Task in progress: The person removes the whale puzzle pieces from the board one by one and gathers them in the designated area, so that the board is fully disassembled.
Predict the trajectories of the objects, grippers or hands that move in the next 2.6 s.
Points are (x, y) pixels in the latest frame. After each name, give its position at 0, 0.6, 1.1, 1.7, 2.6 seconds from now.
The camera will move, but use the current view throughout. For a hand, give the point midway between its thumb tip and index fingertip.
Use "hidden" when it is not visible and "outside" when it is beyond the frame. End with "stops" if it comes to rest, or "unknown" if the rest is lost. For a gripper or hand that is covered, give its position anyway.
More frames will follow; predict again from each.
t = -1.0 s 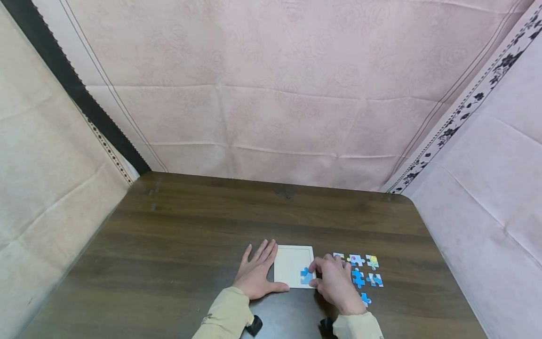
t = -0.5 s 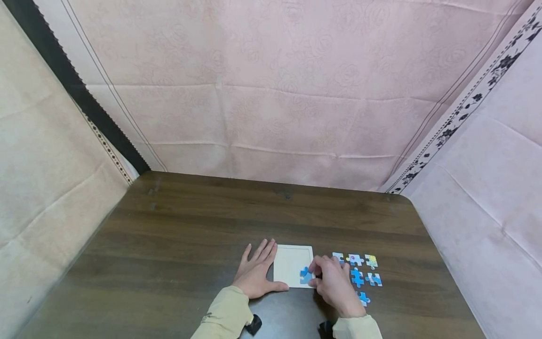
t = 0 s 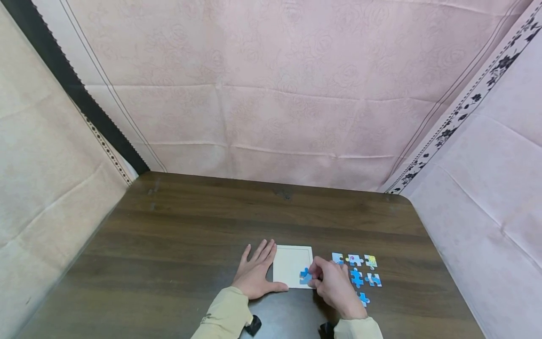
blue corner puzzle piece: (305, 277) (304, 277) (320, 270) (381, 290) (378, 299)
right hand: (307, 280) (305, 278) (321, 270) (382, 286) (385, 298)

